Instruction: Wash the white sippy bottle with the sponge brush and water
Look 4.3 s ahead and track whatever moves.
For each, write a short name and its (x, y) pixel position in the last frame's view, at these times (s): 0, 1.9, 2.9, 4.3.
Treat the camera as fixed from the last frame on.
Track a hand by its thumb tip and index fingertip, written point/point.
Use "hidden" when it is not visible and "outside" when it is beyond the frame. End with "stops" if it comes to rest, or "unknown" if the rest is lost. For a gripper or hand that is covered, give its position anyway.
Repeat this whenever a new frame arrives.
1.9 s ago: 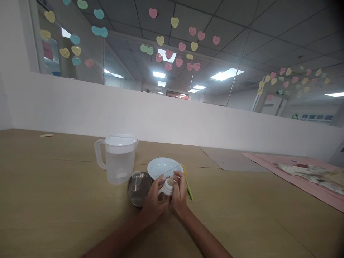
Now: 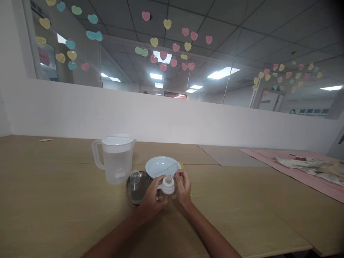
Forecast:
clear bottle cap: (135, 178) (135, 178) (137, 177) (166, 176)
left hand: (166, 195)/(167, 177) (167, 191)/(163, 173) (142, 176)/(144, 169) (168, 181)/(169, 173)
right hand: (177, 176)/(174, 174) (166, 181)/(166, 177) (162, 185)/(168, 173) (162, 182)/(169, 168)

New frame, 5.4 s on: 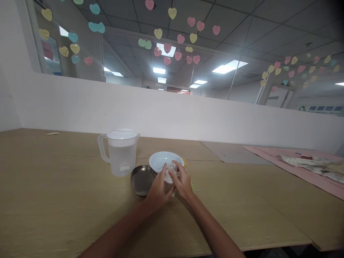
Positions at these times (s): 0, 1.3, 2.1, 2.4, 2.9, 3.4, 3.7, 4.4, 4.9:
white screw collar ring: (170, 176) (170, 175) (170, 175) (169, 175) (171, 174) (173, 173) (175, 169) (182, 153) (174, 160)
silicone nipple with weighted straw: hidden (170, 170) (170, 170) (169, 171) (172, 170) (175, 169) (176, 167) (184, 152) (180, 154)
left hand: (173, 186)/(167, 164) (171, 187)/(169, 168) (173, 186)/(164, 163) (173, 187)/(165, 163) (173, 190)/(166, 165) (174, 191)/(169, 166) (175, 190)/(171, 167) (173, 189)/(172, 170) (173, 188)/(172, 171)
right hand: (171, 172)/(173, 162) (176, 169)/(170, 172) (166, 177)/(166, 172) (166, 178)/(165, 173) (179, 166)/(177, 159) (176, 171)/(172, 165) (174, 171)/(172, 165) (181, 151)/(183, 148) (174, 158)/(172, 159)

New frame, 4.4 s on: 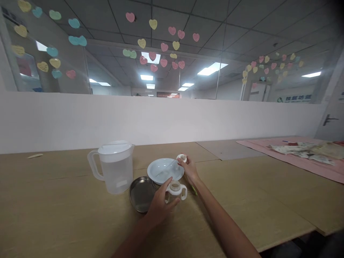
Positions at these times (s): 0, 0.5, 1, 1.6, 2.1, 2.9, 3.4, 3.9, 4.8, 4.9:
white screw collar ring: (182, 158) (174, 167) (174, 167) (175, 164) (164, 175) stops
silicone nipple with weighted straw: (183, 157) (180, 160) (176, 163) (183, 162) (175, 174) (172, 176) stops
translucent lidded water pitcher: (117, 168) (117, 168) (117, 168) (117, 168) (117, 168) (118, 169) (125, 162) (139, 152) (143, 154) (142, 155)
left hand: (178, 200)/(173, 179) (178, 199)/(174, 179) (178, 170)/(176, 160) (177, 168)/(177, 162) (163, 176)/(163, 173) (101, 148)/(92, 152) (122, 144)/(112, 139) (143, 143)/(134, 133) (150, 148)/(144, 136) (151, 148)/(145, 136)
right hand: (180, 157)/(182, 154) (174, 165)/(172, 167) (174, 165)/(172, 161) (185, 156)/(178, 159) (174, 174)/(175, 172) (188, 169)/(187, 164) (191, 170)/(188, 165) (188, 172)/(188, 176) stops

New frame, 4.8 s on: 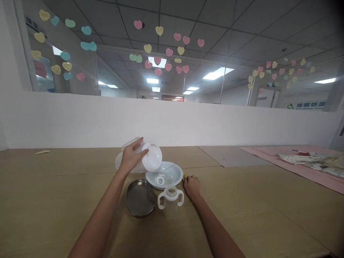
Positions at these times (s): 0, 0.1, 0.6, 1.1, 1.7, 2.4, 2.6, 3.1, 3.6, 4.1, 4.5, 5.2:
silicone nipple with weighted straw: (170, 179) (170, 179) (170, 179) (170, 179) (170, 179) (170, 179) (170, 179) (170, 179) (170, 179) (170, 179) (170, 179) (158, 169)
translucent lidded water pitcher: (141, 156) (141, 157) (139, 156) (138, 155) (154, 165) (155, 164) (152, 159) (118, 165) (118, 167) stops
left hand: (148, 150)/(143, 138) (149, 150)/(143, 138) (149, 151)/(144, 138) (148, 149)/(144, 137) (162, 155)/(159, 140) (166, 159)/(165, 144) (157, 151)/(153, 138) (113, 143)/(101, 143) (103, 147)/(95, 148) (158, 165)/(155, 169) (161, 180)/(162, 183) (159, 170)/(159, 167)

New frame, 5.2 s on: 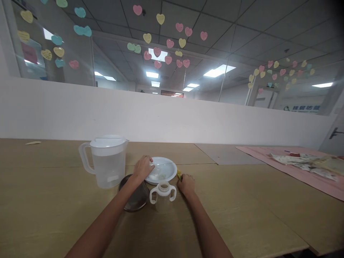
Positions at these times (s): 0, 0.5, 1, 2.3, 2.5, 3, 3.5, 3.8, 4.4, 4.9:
silicone nipple with weighted straw: (152, 164) (154, 158) (156, 152) (154, 152) (155, 149) (153, 147) (156, 145) (159, 149) (160, 151) (140, 161)
yellow sponge brush with green handle: (181, 178) (188, 171) (175, 165) (172, 165) (175, 163) (169, 169) (172, 170) stops
left hand: (152, 165)/(152, 162) (155, 154)/(155, 151) (157, 154)/(154, 152) (155, 150)/(154, 158) (156, 151)/(156, 153) (155, 149)/(158, 148) (157, 148)/(160, 147) (160, 152)/(163, 152) (160, 153)/(162, 154) (144, 163)/(142, 161)
right hand: (181, 180)/(181, 180) (189, 173)/(187, 175) (177, 169)/(175, 168) (173, 173)/(171, 165) (178, 171)/(176, 162) (175, 173)/(171, 168) (177, 174)/(174, 173) (177, 174)/(174, 173) (178, 172)/(173, 166) (180, 174)/(176, 170)

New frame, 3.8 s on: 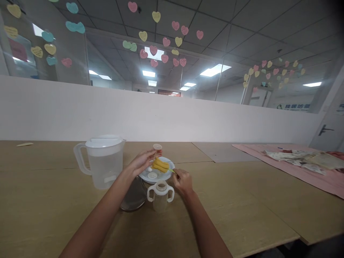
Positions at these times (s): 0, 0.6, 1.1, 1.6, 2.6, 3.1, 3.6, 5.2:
silicone nipple with weighted straw: (157, 148) (158, 150) (138, 161) hidden hidden hidden (131, 183) hidden
clear bottle cap: hidden hidden hidden hidden (153, 153) (154, 157) (156, 159) (133, 181)
yellow sponge brush with green handle: (170, 169) (171, 165) (171, 167) (176, 166) (171, 163) (167, 165) (171, 166) (175, 162)
left hand: (158, 151)/(160, 151) (158, 153)/(160, 153) (142, 163)/(140, 161) (145, 168)/(141, 169) (154, 163)/(157, 148) (155, 154)/(156, 148) (161, 161)/(164, 157) (135, 184)/(139, 172)
right hand: (175, 174)/(172, 172) (176, 171)/(171, 165) (178, 173)/(174, 169) (181, 172)/(179, 167) (178, 171)/(175, 168) (175, 171)/(170, 166) (171, 168)/(175, 174) (176, 166)/(180, 169)

